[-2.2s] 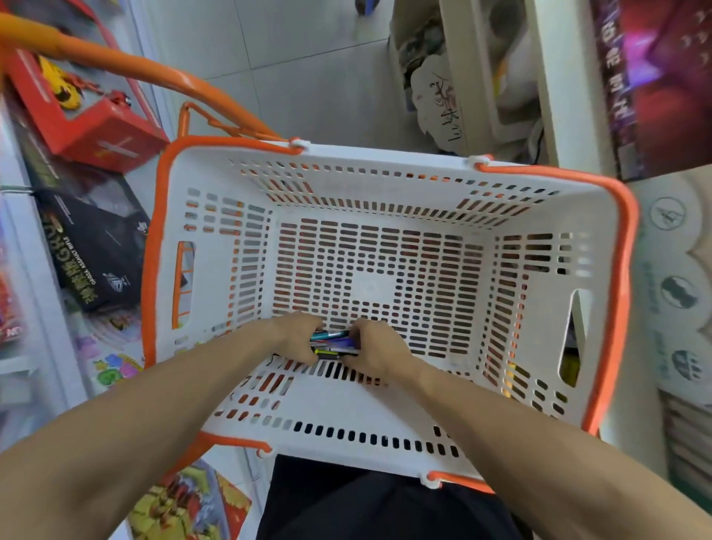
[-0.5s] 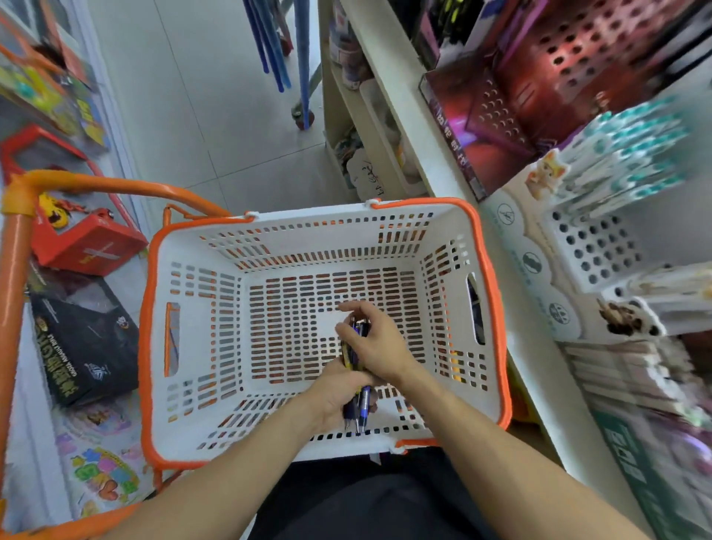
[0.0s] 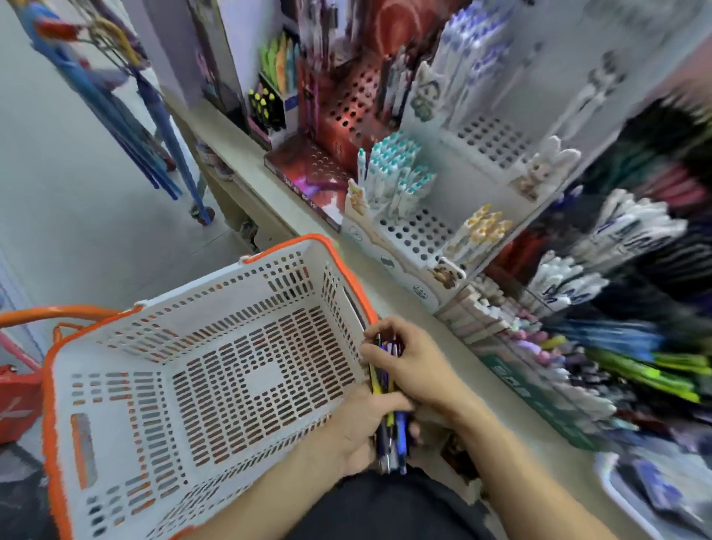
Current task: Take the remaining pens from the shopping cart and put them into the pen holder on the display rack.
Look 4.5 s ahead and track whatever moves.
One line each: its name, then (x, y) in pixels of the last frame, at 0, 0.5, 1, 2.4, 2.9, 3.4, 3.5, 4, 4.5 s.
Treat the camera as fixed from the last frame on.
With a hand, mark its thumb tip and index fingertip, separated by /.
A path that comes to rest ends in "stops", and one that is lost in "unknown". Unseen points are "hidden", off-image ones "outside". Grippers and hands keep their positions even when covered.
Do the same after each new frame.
bunch of assorted pens: (388, 406) (482, 462) (574, 446) (559, 406) (585, 437) (584, 431) (584, 421) (560, 412) (579, 437)
purple and black pen: hidden hidden (601, 459) (583, 387) (619, 433) (613, 423) (612, 409) (610, 424) (608, 438)
blue and black pen: hidden hidden (584, 481) (578, 443) (595, 474) (590, 466) (592, 452) (586, 465) (580, 477)
yellow and black pen: hidden hidden (574, 446) (560, 395) (589, 428) (589, 410) hidden hidden hidden
yellow and black pen: hidden (469, 441) (551, 432) (538, 392) (565, 417) (563, 407) (565, 401) (541, 390) (557, 415)
teal and black pen: hidden hidden hidden hidden (575, 405) hidden hidden hidden (620, 372)
red pen: hidden hidden hidden (568, 406) (595, 443) (590, 430) (589, 418) (557, 422) (593, 417)
translucent blue pen: hidden hidden (563, 413) (550, 376) (594, 404) (667, 349) outside (565, 418) (570, 454)
left hand: (418, 410)/(415, 402) (517, 469)/(513, 462) (628, 447)/(615, 449) (607, 406)/(590, 397) (634, 446)/(627, 441) (634, 434)/(618, 438) (643, 427)/(617, 427) (614, 405)/(592, 403) (634, 453)/(614, 452)
right hand: (358, 348)/(365, 337) (470, 394)/(463, 378) (599, 400)/(586, 357) (609, 435)/(613, 436) (608, 347)/(612, 349) outside/(703, 308) outside (615, 397)/(625, 397) (642, 320)/(629, 327)

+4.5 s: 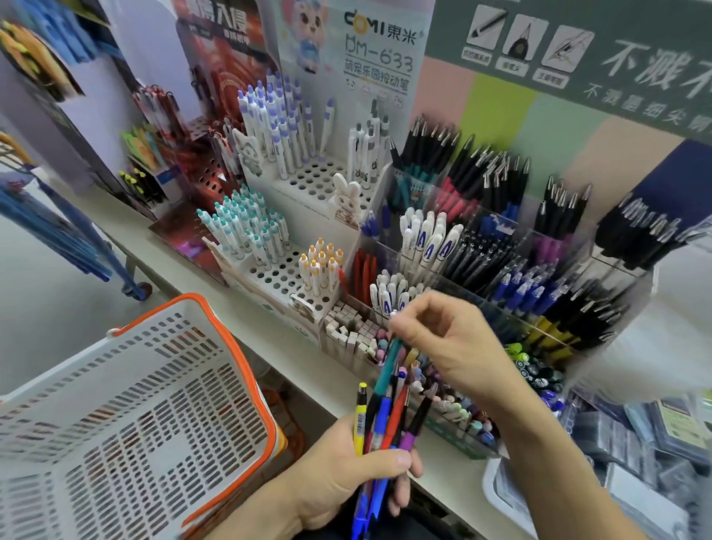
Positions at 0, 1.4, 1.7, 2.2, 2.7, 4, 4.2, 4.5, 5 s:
bunch of assorted pens: (380, 448) (354, 445) (353, 438) (378, 463) (381, 465) (375, 450) (375, 453) (365, 440) (382, 440)
purple and black pen: (407, 441) (372, 417) (369, 406) (406, 448) (410, 451) (408, 437) (408, 438) (398, 417) (417, 414)
blue and black pen: (379, 490) (366, 449) (374, 463) (386, 486) (391, 482) (389, 455) (389, 459) hidden hidden
white pen with blue clip: hidden hidden hidden hidden hidden (390, 392) (417, 340) (392, 367) (385, 442)
pink and black pen: hidden hidden hidden hidden (388, 365) (377, 456) (375, 465) (369, 452) (376, 468)
yellow and black pen: hidden hidden hidden (370, 487) (380, 465) hidden hidden hidden hidden
yellow and black pen: (360, 429) (394, 333) (361, 461) hidden hidden hidden hidden hidden hidden
teal and black pen: (386, 373) (343, 458) (346, 456) (359, 470) (366, 472) (357, 462) (358, 466) (351, 452) (367, 456)
red pen: (394, 423) (357, 415) (350, 403) (376, 429) hidden (374, 409) (374, 413) (363, 406) (378, 396)
translucent blue pen: (372, 468) (341, 446) (339, 451) (348, 456) (358, 461) (350, 480) (350, 483) (347, 470) hidden
left hand: (420, 451)/(421, 455) (382, 412)/(397, 410) (388, 411)/(391, 397) (415, 455)/(419, 442) (415, 456)/(418, 439) (412, 444)/(423, 443) (412, 449)/(425, 419) (404, 430)/(411, 416) (421, 425)/(422, 410)
right hand: (390, 320)/(396, 328) (391, 348)/(392, 331) (365, 500)/(364, 475) (373, 370)/(377, 382) (394, 313)/(388, 309) (386, 354)/(389, 360) (442, 281)/(434, 287) (402, 418)/(401, 400) (427, 384)/(425, 365)

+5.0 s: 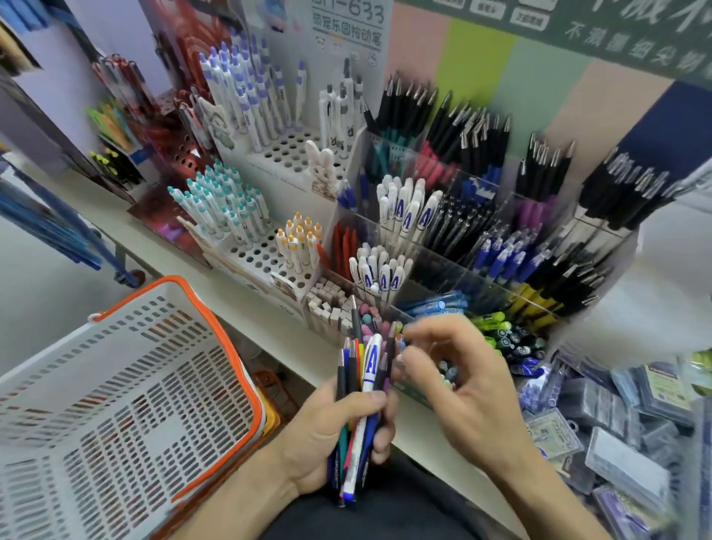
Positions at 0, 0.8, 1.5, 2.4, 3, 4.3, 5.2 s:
bunch of assorted pens: (358, 412) (378, 394) (419, 351) (425, 348) (414, 347) (371, 358) (359, 325)
purple and black pen: (386, 384) (398, 376) (610, 157) (560, 196) stops
blue and black pen: hidden (394, 406) (438, 358) (450, 347) (525, 160) (502, 172) (502, 172)
white pen with blue clip: (362, 414) (374, 394) (421, 349) (426, 345) (425, 341) (467, 241) (400, 281)
pink and black pen: (352, 440) (374, 419) (417, 374) (424, 372) (425, 365) (381, 364) (372, 331)
yellow and black pen: hidden (369, 386) (413, 345) (414, 351) (414, 355) hidden hidden
teal and black pen: (343, 429) (359, 389) (405, 346) (412, 342) (403, 358) (373, 368) (359, 342)
red pen: (354, 369) (376, 354) (421, 314) (424, 311) (415, 307) (365, 327) (353, 300)
translucent blue pen: hidden hidden hidden hidden hidden (360, 357) (348, 324)
left hand: (396, 396)/(401, 382) (411, 389)/(410, 377) (463, 349)/(460, 358) (466, 336)/(477, 345) (450, 332)/(468, 326) (407, 331)/(403, 352) (394, 304)/(391, 309)
right hand: (402, 355)/(399, 335) (399, 350)/(400, 327) (668, 124)/outside (478, 296)/(484, 275) (565, 105)/(580, 89) (478, 237)/(509, 217) (406, 266)/(402, 254)

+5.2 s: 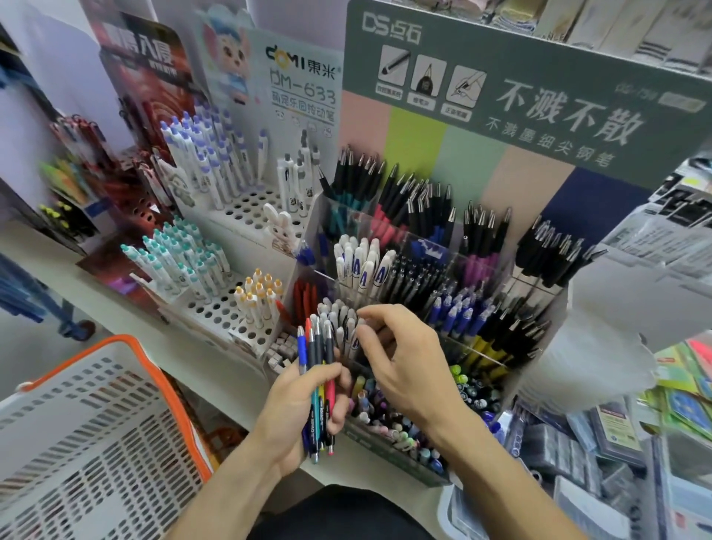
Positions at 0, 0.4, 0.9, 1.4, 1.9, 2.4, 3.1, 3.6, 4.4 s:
bunch of assorted pens: (316, 387) (342, 415) (344, 413) (347, 409) (336, 400) (345, 409) (362, 423) (379, 422) (378, 429)
pink and black pen: (330, 392) (361, 416) (408, 345) (491, 237) (382, 213) stops
yellow and black pen: hidden (344, 429) (356, 416) (365, 396) (355, 378) (375, 378) (556, 328) (490, 344) (485, 346)
yellow and black pen: hidden (352, 424) (348, 425) (358, 418) (344, 406) (354, 409) (375, 420) (395, 419) (474, 364)
teal and black pen: (316, 406) (331, 425) (336, 429) (344, 422) (334, 417) (343, 434) (356, 441) (375, 437) (382, 435)
red pen: (309, 362) (336, 381) (341, 379) (340, 372) (329, 367) (341, 371) (365, 382) (376, 389) (391, 397)
translucent blue pen: (305, 387) (323, 415) (330, 407) (335, 409) (323, 406) (332, 407) (352, 417) (366, 421) (369, 433)
left hand: (350, 365)/(349, 369) (372, 394)/(388, 409) (376, 381)/(385, 393) (372, 371)/(387, 364) (363, 374)/(378, 361) (376, 382)/(392, 393) (401, 407)/(407, 396) (408, 400)/(420, 386) (412, 402)/(431, 406)
right hand: (361, 325)/(358, 312) (375, 352)/(371, 335) (438, 321)/(455, 290) (525, 223)/(569, 204) (396, 176)/(402, 164) (381, 308)/(384, 280) (597, 322)/(646, 311) (509, 345)/(517, 327) (511, 342)/(536, 318)

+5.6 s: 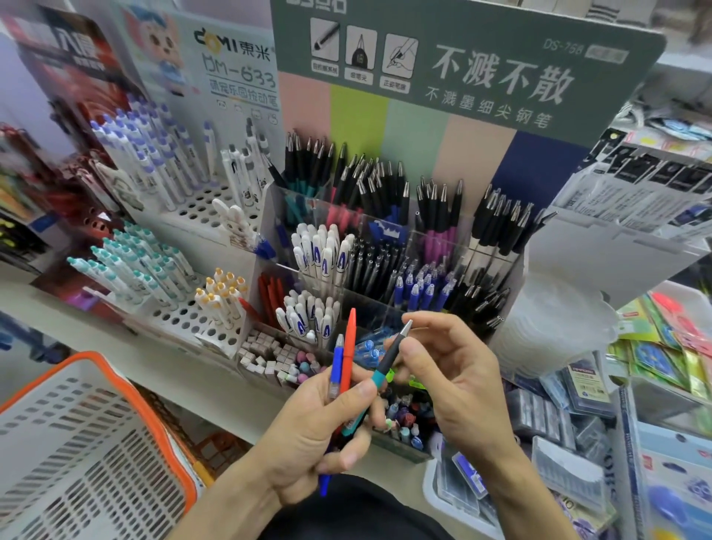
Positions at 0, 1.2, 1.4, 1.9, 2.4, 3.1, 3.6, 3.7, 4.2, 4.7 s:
bunch of assorted pens: (339, 395) (290, 367) (301, 366) hidden hidden hidden hidden hidden hidden hidden
teal and black pen: (376, 381) (289, 199) (287, 196) (287, 196) (287, 196) (287, 196) hidden hidden hidden hidden
red pen: (347, 367) (290, 342) (304, 337) (273, 246) (255, 305) (252, 309) hidden hidden hidden hidden
translucent blue pen: (332, 414) (287, 381) (295, 378) (250, 369) (230, 357) (231, 312) (282, 213) (277, 226) hidden hidden
left hand: (382, 391)/(382, 395) (311, 359)/(323, 327) (321, 360)/(335, 327) (248, 356)/(277, 343) (232, 353)/(233, 338) (230, 326)/(235, 306) (263, 270)/(243, 237) (268, 269)/(245, 233) (289, 275)/(282, 225) (284, 239)/(272, 228)
right hand: (407, 345)/(406, 325) (290, 174)/(285, 168) (298, 269)/(291, 248) (294, 226)/(302, 204) (262, 285)/(257, 285) (237, 266)/(237, 267) (283, 179)/(290, 153) (273, 194)/(277, 174) (281, 230)/(292, 237) (302, 227)/(303, 221)

